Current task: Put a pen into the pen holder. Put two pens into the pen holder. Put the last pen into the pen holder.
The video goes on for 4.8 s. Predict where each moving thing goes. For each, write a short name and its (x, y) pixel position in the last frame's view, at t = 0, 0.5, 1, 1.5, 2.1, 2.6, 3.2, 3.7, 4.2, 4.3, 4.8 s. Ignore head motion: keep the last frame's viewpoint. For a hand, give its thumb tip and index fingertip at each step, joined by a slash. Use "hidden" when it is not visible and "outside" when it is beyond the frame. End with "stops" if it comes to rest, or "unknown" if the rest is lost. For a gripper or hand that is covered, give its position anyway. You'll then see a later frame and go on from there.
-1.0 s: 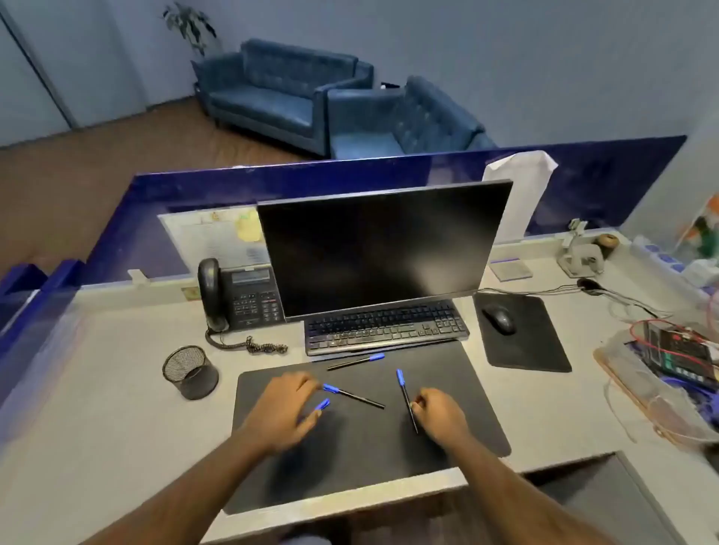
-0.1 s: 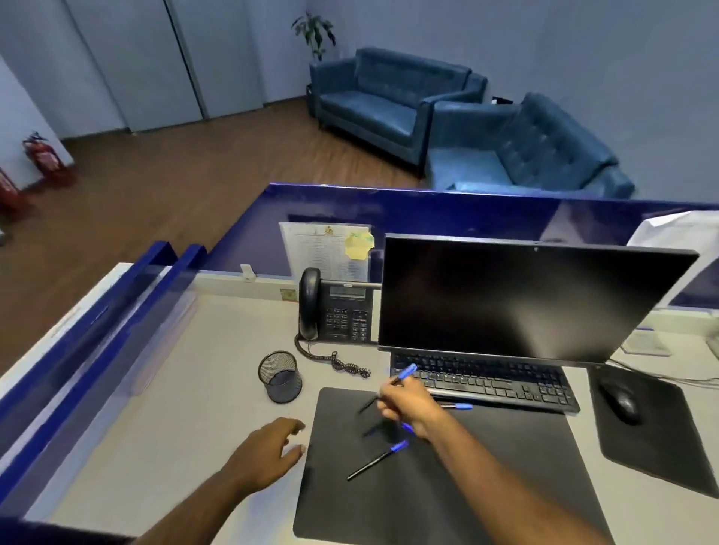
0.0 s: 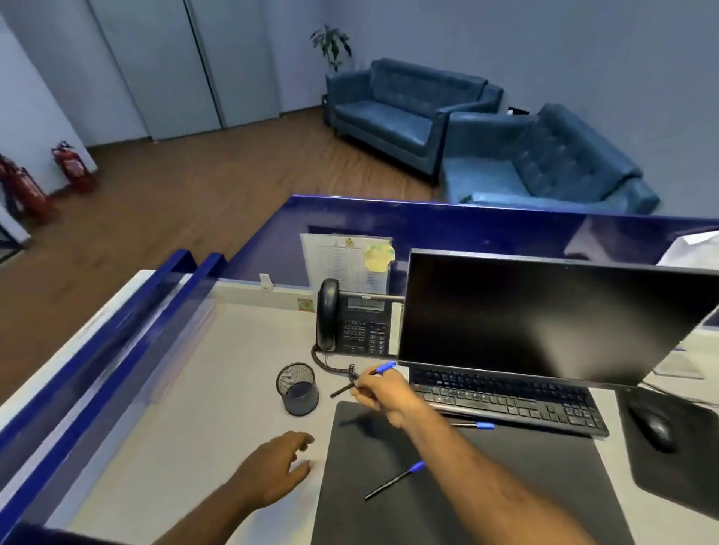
blue-capped pen: (363, 380) (301, 366) stops
blue-capped pen: (395, 480) (395, 480) (370, 453) (355, 390) (293, 374) stops
blue-capped pen: (439, 455) (439, 455) (439, 455) (439, 455) (445, 457) (331, 362) (296, 372) stops
blue-capped pen: (464, 425) (464, 425) (464, 425) (464, 425) (464, 425) (464, 425) (464, 425) (464, 425) (476, 453) (476, 455) (356, 374)
left hand: (314, 462)/(313, 440) (320, 456)/(320, 443) (367, 462)/(361, 452) (359, 398)/(350, 398) (298, 385)/(287, 382) (239, 419)/(232, 419) (285, 412)/(278, 421) (455, 443)/(453, 439) (454, 451)/(458, 444) (459, 449)/(462, 445) (361, 380)/(353, 379)
right hand: (359, 389)/(361, 386) (323, 368)/(325, 376) (474, 438)/(482, 454) (486, 467)/(500, 478) (459, 462)/(454, 458) (326, 363)/(333, 358) (351, 381)/(350, 385) (576, 510)/(581, 524) (612, 542)/outside (596, 532)/(598, 542) (478, 453)/(485, 464)

